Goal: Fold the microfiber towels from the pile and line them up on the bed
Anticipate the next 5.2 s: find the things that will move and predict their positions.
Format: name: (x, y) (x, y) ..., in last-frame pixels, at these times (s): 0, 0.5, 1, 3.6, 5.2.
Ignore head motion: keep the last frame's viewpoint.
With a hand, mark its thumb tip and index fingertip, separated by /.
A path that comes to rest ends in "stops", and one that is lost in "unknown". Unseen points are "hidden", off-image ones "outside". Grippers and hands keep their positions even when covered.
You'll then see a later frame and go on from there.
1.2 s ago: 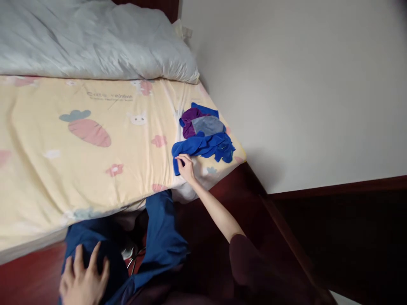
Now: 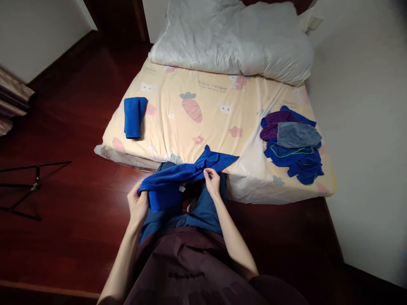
long blue microfiber towel with white tag: (181, 176) (166, 175) (162, 178) (219, 170) (217, 112)
left hand: (147, 184)/(150, 185) (119, 182)/(120, 185) (123, 200)/(129, 194) (80, 122)/(92, 129) (130, 65)/(138, 69)
right hand: (205, 171)/(204, 170) (199, 183)/(197, 172) (191, 164)/(185, 157) (382, 131)/(362, 127) unknown

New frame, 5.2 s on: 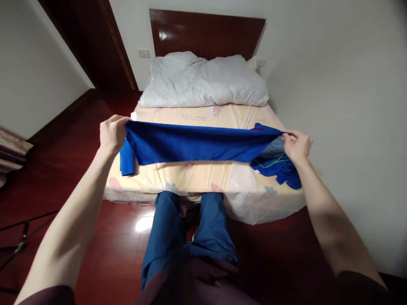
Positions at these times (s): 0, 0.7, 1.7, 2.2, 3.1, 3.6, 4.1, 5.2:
long blue microfiber towel with white tag: (199, 143) (197, 166) (197, 172) (192, 165) stops
left hand: (126, 123)/(133, 123) (148, 186)/(154, 183) (158, 147)/(156, 148) (159, 141)/(157, 139) (156, 190)/(149, 182) (185, 217)/(185, 210) (198, 184)/(199, 182) (194, 176)/(201, 170)

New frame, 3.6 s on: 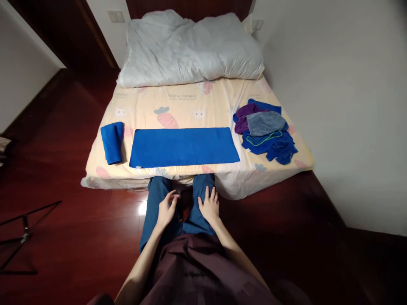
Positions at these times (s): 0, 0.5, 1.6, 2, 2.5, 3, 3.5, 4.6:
long blue microfiber towel with white tag: (184, 147) (184, 147) (184, 147) (184, 147) (184, 147) (173, 147) (175, 137) (163, 115)
left hand: (175, 201)/(175, 195) (187, 168)/(188, 166) (182, 160)/(190, 153) (182, 161)/(190, 154) (184, 161)/(189, 155) (184, 162)/(188, 155) (157, 150)/(164, 152) (62, 48)/(60, 68)
right hand: (202, 199)/(209, 188) (200, 196)/(208, 184) (200, 194)/(207, 182) (202, 186)/(205, 180) (186, 128)/(185, 126) (184, 127)/(185, 127) (185, 97)/(187, 95) (217, 48)/(227, 49)

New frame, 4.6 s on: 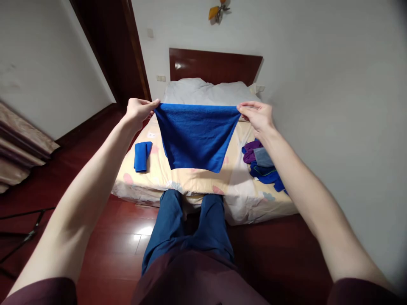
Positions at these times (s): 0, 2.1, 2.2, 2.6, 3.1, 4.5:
long blue microfiber towel with white tag: (196, 136) (194, 168) stops
left hand: (161, 100)/(154, 107) (173, 179)/(171, 184) (172, 180)/(170, 184) (170, 181)/(168, 183) (203, 186)/(202, 187) (198, 170)/(199, 170)
right hand: (234, 105)/(240, 106) (210, 186)/(214, 188) (210, 188)/(213, 190) (210, 191)/(214, 192) (212, 170)/(213, 172) (212, 158)/(213, 157)

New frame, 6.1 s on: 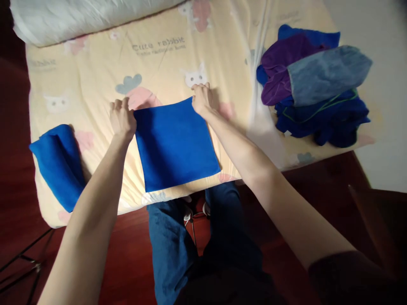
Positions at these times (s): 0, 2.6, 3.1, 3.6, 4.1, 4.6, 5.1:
long blue microfiber towel with white tag: (176, 144) (177, 174) (178, 168) (180, 160) stops
left hand: (136, 106)/(129, 100) (151, 215)/(152, 196) (153, 207)/(154, 196) (153, 195)/(157, 188) (152, 195)/(155, 190) (150, 191)/(149, 188) (150, 192)/(144, 187)
right hand: (190, 95)/(189, 91) (224, 181)/(217, 179) (224, 184)/(216, 175) (223, 178)/(214, 167) (221, 173)/(217, 170) (219, 168)/(219, 165) (221, 169)/(222, 164)

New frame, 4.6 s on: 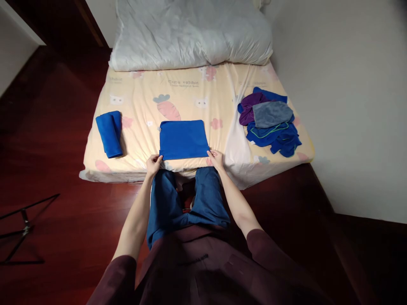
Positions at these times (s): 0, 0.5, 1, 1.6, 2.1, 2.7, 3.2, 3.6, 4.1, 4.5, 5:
long blue microfiber towel with white tag: (184, 140) (184, 139) (184, 140) (183, 144) (183, 144) (184, 144) (184, 143) (183, 143) (183, 148) stops
left hand: (162, 156)/(161, 156) (162, 156)/(158, 153) (169, 162)/(174, 152) (165, 163)/(172, 156) (160, 162)/(163, 159) (160, 155)/(159, 159) (168, 162)/(169, 154) (168, 160)/(173, 152) (162, 167)/(169, 157) (159, 165)/(164, 155) (160, 156)/(158, 156)
right hand: (207, 150)/(208, 152) (208, 151)/(209, 150) (201, 159)/(195, 152) (206, 158)/(199, 153) (210, 160)/(206, 154) (208, 151)/(209, 156) (205, 158)/(202, 151) (202, 157)/(196, 149) (205, 162)/(197, 156) (208, 160)/(203, 152) (207, 152)/(208, 152)

